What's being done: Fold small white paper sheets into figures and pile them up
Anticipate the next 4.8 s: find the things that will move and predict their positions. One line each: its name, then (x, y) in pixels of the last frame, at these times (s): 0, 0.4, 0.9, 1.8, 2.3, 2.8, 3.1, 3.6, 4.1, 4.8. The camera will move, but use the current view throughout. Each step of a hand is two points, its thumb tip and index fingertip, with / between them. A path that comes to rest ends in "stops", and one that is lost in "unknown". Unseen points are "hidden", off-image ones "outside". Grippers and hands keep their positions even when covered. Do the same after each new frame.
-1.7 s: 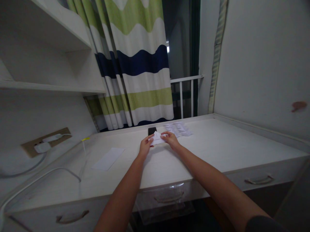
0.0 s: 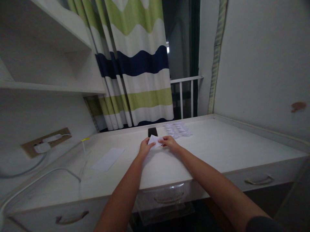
left hand: (156, 143)/(154, 140) (156, 143)/(154, 140) (155, 142)/(154, 140) (153, 138)/(153, 139) (155, 140)/(154, 141) (152, 139)/(150, 136) (151, 139)/(152, 138) (155, 141)/(154, 137) stops
right hand: (158, 142)/(159, 143) (158, 141)/(160, 143) (159, 138)/(158, 142) (163, 133)/(162, 138) (160, 137)/(159, 139) stops

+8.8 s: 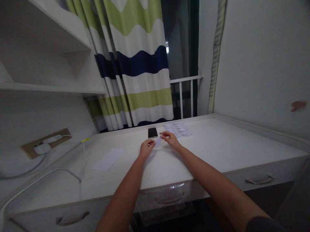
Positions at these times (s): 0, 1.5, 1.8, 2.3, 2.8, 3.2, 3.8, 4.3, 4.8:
right hand: (161, 136)/(160, 135) (157, 142)/(156, 140) (158, 143)/(157, 140) (161, 143)/(157, 141) (161, 143)/(158, 141) (161, 141)/(158, 139) (161, 140)/(157, 137) (161, 142)/(156, 136) (158, 139)/(158, 140)

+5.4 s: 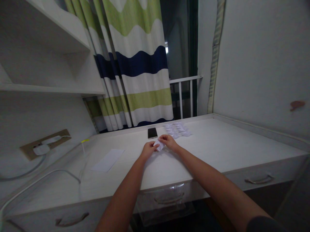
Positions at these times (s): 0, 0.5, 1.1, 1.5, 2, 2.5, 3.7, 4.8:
left hand: (160, 145)/(159, 146) (157, 142)/(157, 142) (156, 140)/(156, 143) (159, 145)/(158, 141) (155, 146)/(156, 141) (158, 145)/(156, 142) (154, 141)/(151, 140) (157, 145)/(155, 143)
right hand: (158, 139)/(159, 142) (159, 138)/(161, 142) (158, 139)/(160, 141) (158, 142)/(159, 142) (158, 145)/(156, 140) (157, 146)/(157, 140) (158, 142)/(158, 140) (157, 143)/(157, 142)

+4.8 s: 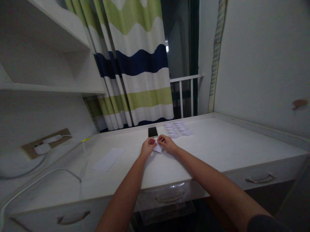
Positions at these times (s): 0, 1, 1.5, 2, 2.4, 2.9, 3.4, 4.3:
small folded white paper: (157, 147) (157, 142) (157, 138) stops
left hand: (157, 144)/(155, 142) (159, 143)/(157, 141) (156, 140)/(154, 135) (156, 140)/(155, 138) stops

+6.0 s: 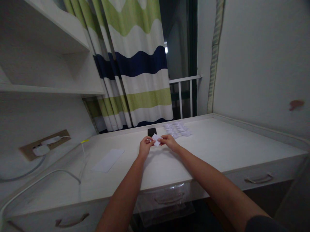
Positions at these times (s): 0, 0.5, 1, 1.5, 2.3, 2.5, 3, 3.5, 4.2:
right hand: (157, 140)/(158, 142) (158, 139)/(159, 141) (159, 136)/(160, 140) (158, 140)/(158, 134) (158, 141)/(157, 137) (158, 141)/(157, 137) (158, 140)/(157, 139) stops

